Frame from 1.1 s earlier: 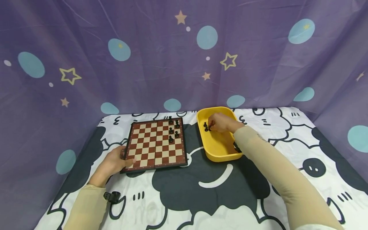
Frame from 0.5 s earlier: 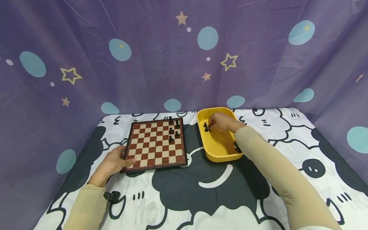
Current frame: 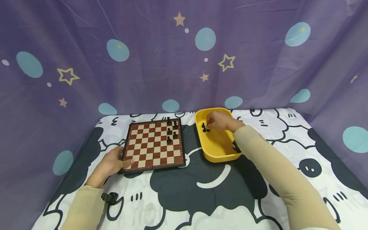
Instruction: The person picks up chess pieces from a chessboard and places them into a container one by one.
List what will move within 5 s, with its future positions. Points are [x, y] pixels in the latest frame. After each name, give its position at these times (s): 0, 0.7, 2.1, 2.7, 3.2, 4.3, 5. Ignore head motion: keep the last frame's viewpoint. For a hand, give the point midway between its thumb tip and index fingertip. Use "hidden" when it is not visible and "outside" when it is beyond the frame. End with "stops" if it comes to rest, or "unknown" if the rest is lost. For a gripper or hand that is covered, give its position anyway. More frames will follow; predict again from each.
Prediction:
right hand: [203, 126] [200, 123] [180, 136] [169, 136] [165, 137] stops

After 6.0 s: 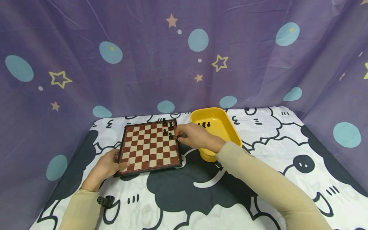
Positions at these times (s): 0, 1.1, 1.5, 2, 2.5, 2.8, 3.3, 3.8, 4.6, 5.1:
black chess pawn: [178, 139] [202, 124] [207, 123] [209, 123] [208, 127] stops
right hand: [173, 138] [197, 124] [202, 121] [204, 121] [204, 125] [204, 126] [205, 125] [204, 122] [197, 123] [190, 127]

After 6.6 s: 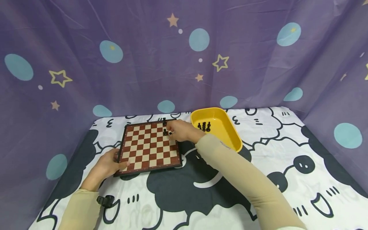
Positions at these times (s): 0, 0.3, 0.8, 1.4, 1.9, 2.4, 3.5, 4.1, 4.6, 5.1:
black chess pawn: [171, 135] [171, 135] [171, 135] [170, 135] [167, 136] [178, 136] [203, 131] [206, 135] stops
right hand: [164, 134] [164, 133] [165, 134] [164, 134] [161, 135] [171, 136] [199, 132] [202, 133] stops

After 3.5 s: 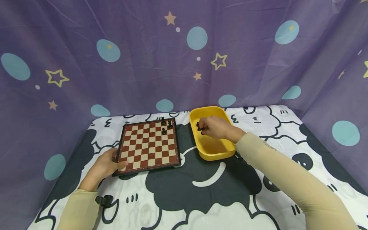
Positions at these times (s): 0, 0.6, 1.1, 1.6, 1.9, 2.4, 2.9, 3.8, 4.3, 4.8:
right hand: [197, 131] [201, 133] [202, 134] [203, 134] [204, 133] [203, 134] [197, 137] [179, 139] [166, 135] [158, 131]

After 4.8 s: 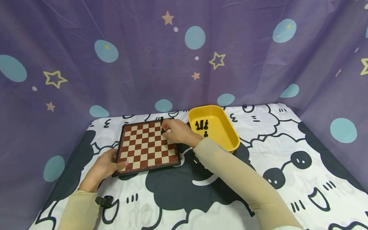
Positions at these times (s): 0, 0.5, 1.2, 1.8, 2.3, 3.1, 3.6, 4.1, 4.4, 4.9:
black chess pawn: [163, 132] [163, 132] [163, 131] [162, 131] [162, 132] [165, 133] [171, 139] [189, 135] [201, 132] [209, 131]
right hand: [158, 131] [157, 129] [157, 130] [157, 130] [157, 131] [158, 132] [165, 138] [185, 135] [197, 131] [205, 129]

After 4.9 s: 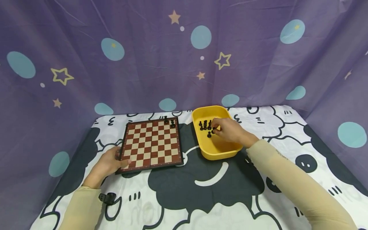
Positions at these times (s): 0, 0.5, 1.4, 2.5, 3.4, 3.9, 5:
right hand: [209, 129] [210, 131] [211, 132] [208, 129] [192, 129] [179, 127] [167, 119]

